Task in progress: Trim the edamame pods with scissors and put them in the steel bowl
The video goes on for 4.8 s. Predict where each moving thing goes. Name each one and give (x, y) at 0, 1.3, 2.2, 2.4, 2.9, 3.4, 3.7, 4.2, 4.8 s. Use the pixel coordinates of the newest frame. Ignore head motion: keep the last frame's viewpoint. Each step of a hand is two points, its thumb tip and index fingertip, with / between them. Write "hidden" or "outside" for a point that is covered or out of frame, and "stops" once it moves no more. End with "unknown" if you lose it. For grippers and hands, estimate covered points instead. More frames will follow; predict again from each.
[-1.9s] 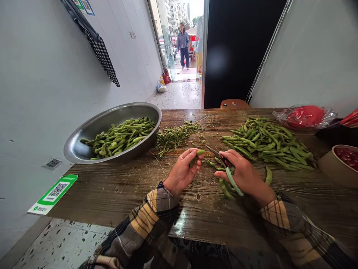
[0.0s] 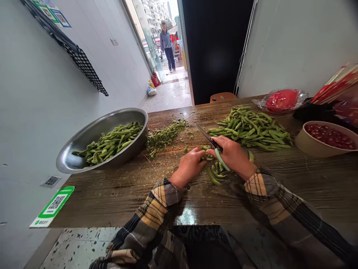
scissors with mint-green handles: (215, 146) (212, 156) (211, 154) (210, 155) (215, 148) (225, 138) (226, 136) (220, 138) (212, 154)
small handful of edamame pods: hidden (190, 152) (189, 155) (190, 154) (161, 133) (139, 125) hidden hidden hidden
left hand: (206, 162)/(208, 160) (198, 150)/(198, 150) (194, 149)/(192, 147) (193, 148)/(191, 146) (174, 131)/(169, 133) (146, 128)/(145, 123) (201, 143)/(203, 145) (206, 150)/(203, 149) (200, 151)/(202, 150)
right hand: (208, 151)/(208, 140) (205, 162)/(204, 152) (203, 162)/(202, 150) (202, 161)/(202, 151) (207, 153)/(208, 143) (215, 140)/(215, 134) (217, 138)/(217, 133) (213, 141)/(213, 135) (207, 164)/(204, 149)

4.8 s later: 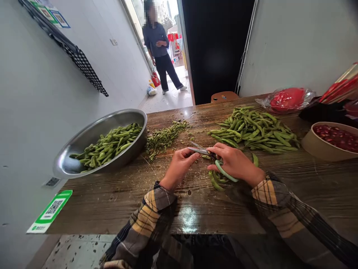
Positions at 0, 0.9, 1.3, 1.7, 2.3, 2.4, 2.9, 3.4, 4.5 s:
scissors with mint-green handles: (214, 157) (216, 153) (212, 156) (211, 158) (218, 155) (223, 146) (224, 145) (222, 147) (212, 160)
left hand: (201, 155)/(203, 153) (194, 151)/(195, 149) (193, 151)/(192, 149) (198, 154)/(197, 152) (197, 153)/(196, 152) (197, 154)/(198, 153) (216, 180)/(209, 176) (205, 169)/(203, 171) (202, 157)/(199, 159)
right hand: (208, 167)/(205, 152) (209, 160)/(210, 147) (207, 168)/(205, 152) (205, 170)/(203, 153) (210, 161)/(208, 150) (213, 153)/(214, 141) (214, 150)/(214, 139) (214, 151)/(214, 142) (205, 171)/(203, 155)

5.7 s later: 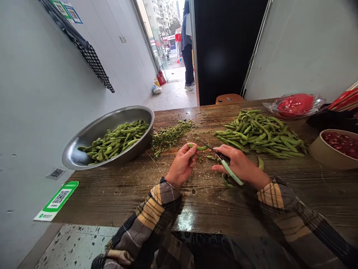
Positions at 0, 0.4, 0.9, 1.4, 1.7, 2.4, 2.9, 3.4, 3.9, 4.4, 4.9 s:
scissors with mint-green handles: (221, 158) (225, 156) (228, 148) (225, 152) (223, 155) (220, 159) (226, 153) (224, 157) (224, 158) (235, 143) (234, 144)
handful of edamame pods: (195, 148) (196, 151) (197, 152) (198, 153) (197, 154) (201, 161) (196, 150) (196, 149) (199, 153) (210, 155) (216, 163)
left hand: (198, 148)/(196, 148) (195, 149)/(194, 147) (229, 187)/(234, 186) (201, 149)/(202, 148) (201, 149)/(202, 150) (209, 155)/(210, 158) (202, 149)/(198, 148) (200, 151)/(199, 148) (205, 154)/(203, 152) (220, 159)/(221, 159) (216, 165)/(217, 164)
right hand: (212, 168)/(211, 153) (215, 161)/(214, 152) (218, 153)/(219, 144) (216, 159)/(216, 145) (215, 165)/(213, 150) (215, 167)/(213, 154) (217, 160)/(217, 148) (215, 164)/(214, 151) (213, 162)/(214, 156) (224, 145)/(224, 139) (223, 146)/(223, 143)

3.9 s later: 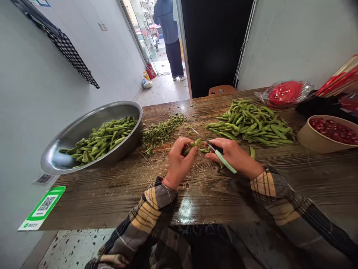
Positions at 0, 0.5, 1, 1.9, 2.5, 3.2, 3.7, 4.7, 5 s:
scissors with mint-green handles: (216, 151) (226, 135) (225, 136) (213, 152) (214, 152) (214, 150) (219, 143) (214, 152) (212, 155)
handful of edamame pods: (190, 147) (202, 149) (209, 156) (189, 148) (188, 148) (184, 144) (187, 151) stops
left hand: (196, 148)/(194, 146) (212, 152)/(213, 152) (208, 158)/(210, 157) (197, 148)/(196, 150) (197, 149)/(194, 149) (190, 143)/(186, 142) (191, 143)/(188, 146) (193, 144)/(193, 146) (197, 148)/(196, 149)
right hand: (205, 156)/(206, 149) (215, 138)/(215, 132) (214, 139)/(215, 135) (206, 163)/(203, 146) (207, 159)/(205, 148) (205, 159)/(204, 146) (210, 149)/(211, 138) (207, 163)/(203, 148) (204, 166)/(202, 152)

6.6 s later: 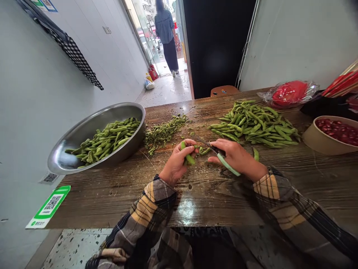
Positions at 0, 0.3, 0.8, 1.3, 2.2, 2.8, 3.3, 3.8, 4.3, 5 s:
scissors with mint-green handles: (216, 152) (224, 142) (221, 143) (220, 149) (218, 153) (217, 150) (218, 149) (220, 146) (218, 150) (218, 150)
handful of edamame pods: (187, 153) (192, 152) (206, 147) (190, 143) (192, 146) (186, 149) (186, 149) (206, 159) (187, 144) (188, 150)
left hand: (195, 148)/(194, 145) (200, 144)/(198, 147) (208, 151)/(206, 152) (199, 144)/(197, 145) (204, 148)/(202, 149) (195, 143)/(190, 141) (193, 144)/(189, 142) (210, 164)/(210, 164) (197, 143)/(196, 144) (197, 144)/(195, 143)
right hand: (209, 160)/(207, 149) (214, 146)/(215, 138) (213, 148)/(213, 138) (211, 159)/(209, 145) (210, 162)/(208, 151) (209, 161)/(208, 145) (209, 157)/(209, 147) (211, 151)/(211, 140) (210, 162)/(208, 145) (209, 159)/(209, 146)

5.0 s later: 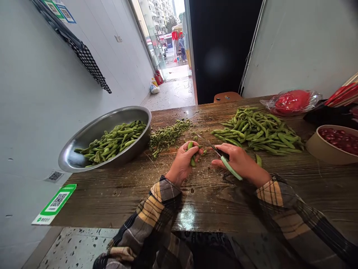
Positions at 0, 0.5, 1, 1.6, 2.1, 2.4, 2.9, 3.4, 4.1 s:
scissors with mint-green handles: (221, 155) (217, 156) (222, 151) (228, 146) (236, 140) (223, 144) (210, 168) (209, 172) (211, 172)
handful of edamame pods: (191, 153) (194, 155) (191, 154) (98, 113) hidden hidden hidden hidden hidden
short green edamame pod: hidden hidden hidden (185, 169) (185, 160) (186, 155) (190, 169) (193, 176) (189, 173)
left hand: (201, 148)/(198, 147) (203, 149)/(200, 149) (199, 149)/(197, 146) (116, 120)/(109, 114) (186, 167)/(183, 166) (190, 159)/(186, 162) (196, 166)/(195, 163) (204, 175)/(202, 173) (190, 174)/(186, 169)
right hand: (212, 163)/(212, 150) (210, 167)/(208, 152) (213, 158)/(213, 147) (219, 150)/(219, 142) (227, 143)/(225, 137) (216, 150)/(216, 140) (207, 181)/(202, 163) (208, 183)/(201, 167) (205, 186)/(201, 169)

